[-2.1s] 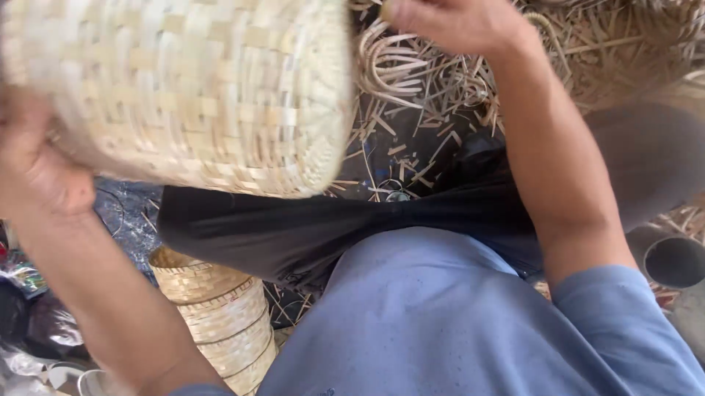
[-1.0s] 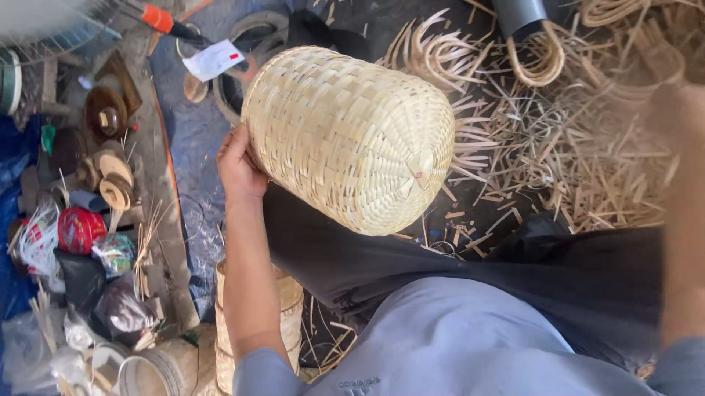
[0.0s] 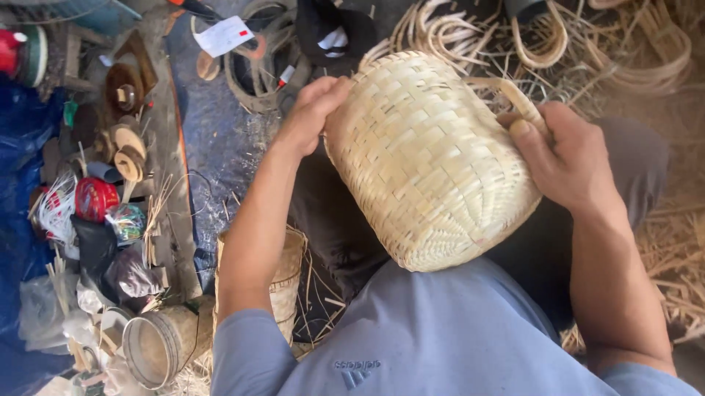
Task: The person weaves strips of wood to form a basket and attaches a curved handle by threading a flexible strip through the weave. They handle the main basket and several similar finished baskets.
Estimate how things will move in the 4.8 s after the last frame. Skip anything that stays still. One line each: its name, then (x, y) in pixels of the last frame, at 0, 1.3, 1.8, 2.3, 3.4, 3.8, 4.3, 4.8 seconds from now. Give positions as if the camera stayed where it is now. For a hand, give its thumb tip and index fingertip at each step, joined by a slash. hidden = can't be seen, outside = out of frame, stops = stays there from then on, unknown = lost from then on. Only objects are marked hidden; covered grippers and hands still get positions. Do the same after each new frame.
woven bamboo basket: (430, 161) (443, 174) (407, 147) (439, 174) (436, 193) (442, 193) stops
curved bamboo handle: (515, 97) (469, 90) hidden hidden (448, 118) (451, 117) (450, 103) (451, 86)
left hand: (344, 89)/(349, 93) (423, 111)/(408, 106) (361, 71)/(362, 70) (421, 107)/(409, 100) (421, 157)/(415, 122) (432, 169)/(416, 112) (438, 180)/(416, 110) (437, 171)/(418, 112)
right hand: (518, 126)/(518, 123) (476, 65)/(475, 63) unknown

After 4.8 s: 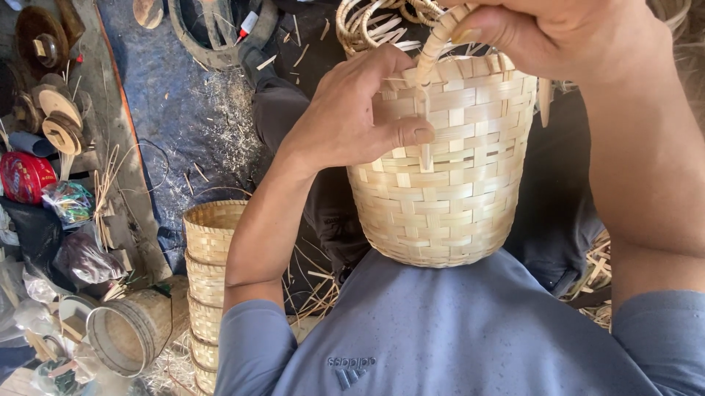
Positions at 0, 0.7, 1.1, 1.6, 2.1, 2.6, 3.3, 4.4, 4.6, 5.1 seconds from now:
woven bamboo basket: (438, 161) (432, 162) (431, 158) (436, 161) (438, 162) (440, 168) (446, 176) (461, 140) stops
curved bamboo handle: (446, 33) (453, 82) (455, 64) (436, 65) (435, 84) (408, 109) (441, 102) (349, 185) (356, 187) (350, 185)
left hand: (430, 140)/(406, 68) (429, 158)/(407, 73) (422, 158)/(403, 69) (420, 154)/(409, 69) (424, 151)/(413, 69) (415, 174)/(419, 71) (433, 162)/(422, 74) (340, 176)/(378, 147) (371, 180)/(382, 155) (364, 163)/(381, 147)
right hand: (473, 34)/(468, 16) (469, 109)/(465, 53) (479, 83)/(473, 39) (454, 79)/(445, 52) (447, 93)/(438, 67) (421, 112)/(411, 91) (453, 108)/(448, 85) (572, 122)/(588, 54) (483, 182)/(557, 87) (455, 211)/(526, 101)

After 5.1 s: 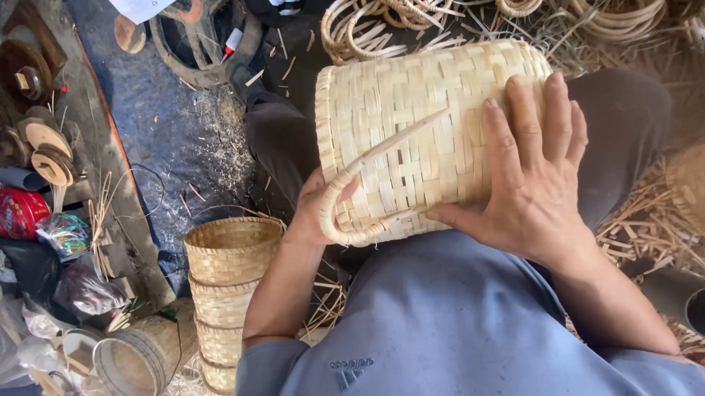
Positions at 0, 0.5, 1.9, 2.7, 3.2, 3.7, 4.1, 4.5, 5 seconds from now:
woven bamboo basket: (438, 141) (441, 138) (453, 141) (457, 144) (457, 145) (455, 162) (465, 157) (467, 157) (460, 136)
curved bamboo handle: (336, 196) (338, 199) (354, 215) (358, 216) (361, 223) (377, 274) (388, 289) (393, 290) (392, 282)
left hand: (348, 174)/(364, 155) (369, 181)/(373, 162) (377, 197)/(381, 177) (380, 197)/(381, 177) (380, 204)/(385, 180) (384, 220)/(393, 182) (393, 229)/(401, 204) (396, 230)/(405, 207) (389, 221)/(395, 194)
right hand: (439, 214)/(494, 103) (431, 200)/(502, 100) (425, 192)/(474, 137) (454, 253)/(454, 192) (453, 260)/(423, 205) (478, 203)/(488, 154) (438, 215)/(483, 150) (442, 210)/(485, 151) (489, 267)/(459, 219)

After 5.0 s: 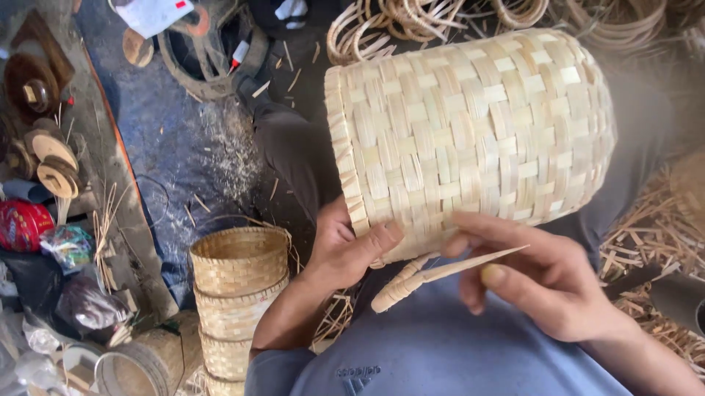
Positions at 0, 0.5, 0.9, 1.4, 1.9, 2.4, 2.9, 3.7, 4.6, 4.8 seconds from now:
woven bamboo basket: (468, 143) (463, 144) (463, 138) (453, 118) (451, 117) (453, 113) (456, 113) (460, 118) (463, 114) (464, 113)
curved bamboo handle: (399, 288) (393, 289) (387, 274) (367, 203) (360, 182) (362, 176) (366, 172) (373, 183) stops
left hand: (396, 227)/(401, 200) (385, 227)/(395, 205) (384, 212)/(395, 188) (380, 168)/(387, 148) (384, 162)/(385, 145) (391, 170)/(399, 151) (389, 169)/(391, 147) (393, 183)/(398, 158) stops
right hand: (497, 274)/(467, 226) (462, 277)/(430, 221) (465, 271)/(434, 213) (477, 175)/(554, 72) (477, 166)/(555, 66) (440, 174)/(521, 82) (435, 177)/(525, 85) (458, 197)/(494, 144) (442, 235)/(423, 183) (445, 231)/(423, 181)

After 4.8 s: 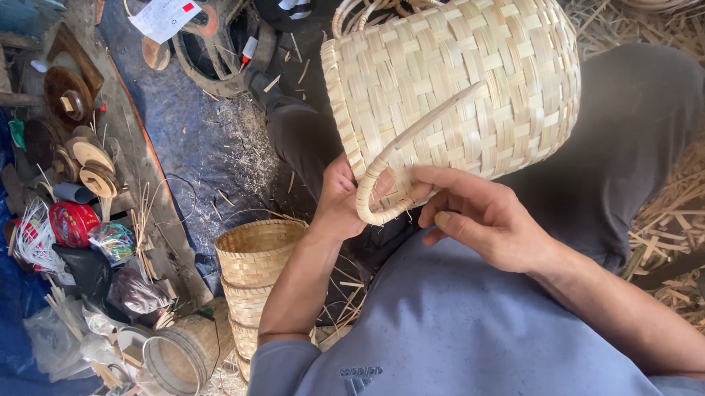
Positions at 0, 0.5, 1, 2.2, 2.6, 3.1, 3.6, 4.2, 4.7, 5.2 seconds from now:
woven bamboo basket: (449, 97) (443, 124) (420, 119) (427, 153) (429, 157) (439, 153) (438, 153) (449, 159) (453, 159) (461, 159)
curved bamboo handle: (368, 180) (325, 144) (305, 82) (403, 65) (417, 67) (419, 68) (420, 63) (350, 99) (344, 111) (360, 115)
left hand: (389, 172)/(389, 155) (349, 145)/(361, 115) (324, 130)/(329, 101) (377, 70)/(388, 49) (386, 73)/(396, 54) (388, 73)/(397, 55) (375, 69)/(393, 52) (337, 75)/(393, 61) (339, 96)/(395, 56) (357, 105)/(412, 63)
right hand: (440, 221)/(413, 172) (519, 119)/(559, 31) (531, 107)/(543, 65) (451, 122)/(436, 41) (468, 122)/(446, 36) (465, 179)/(513, 24) (495, 128)/(481, 31) (391, 88)/(394, 61) (389, 92)/(390, 76) (407, 96)/(411, 74)

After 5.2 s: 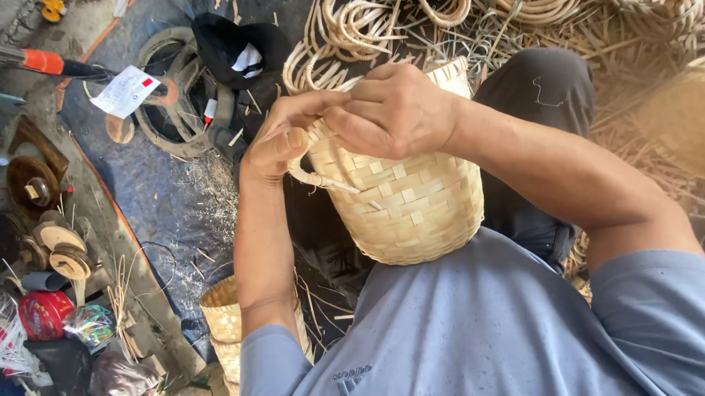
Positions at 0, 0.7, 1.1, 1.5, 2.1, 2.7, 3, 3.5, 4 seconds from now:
woven bamboo basket: (399, 171) (406, 165) (404, 165) (404, 160) (401, 156) (402, 153) (391, 144) (372, 134) (381, 139)
curved bamboo handle: (302, 148) (297, 143) (297, 145) (305, 141) (341, 108) (357, 99) (336, 75) (304, 213) (310, 203)
left hand: (295, 141)/(343, 97) (286, 121)/(345, 88) (287, 128)/(346, 96) (293, 130)/(352, 94) (321, 93)/(349, 93) (338, 85)/(363, 88) (297, 63)/(300, 110) (299, 230)/(304, 206) (309, 204)/(301, 195)
right hand: (338, 125)/(335, 107) (330, 123)/(338, 108) (338, 118)/(332, 102) (342, 120)/(339, 102) (372, 110)/(381, 97) (379, 102)/(408, 108) (400, 88)/(423, 67) (436, 49)/(404, 34) (443, 66)/(413, 53)

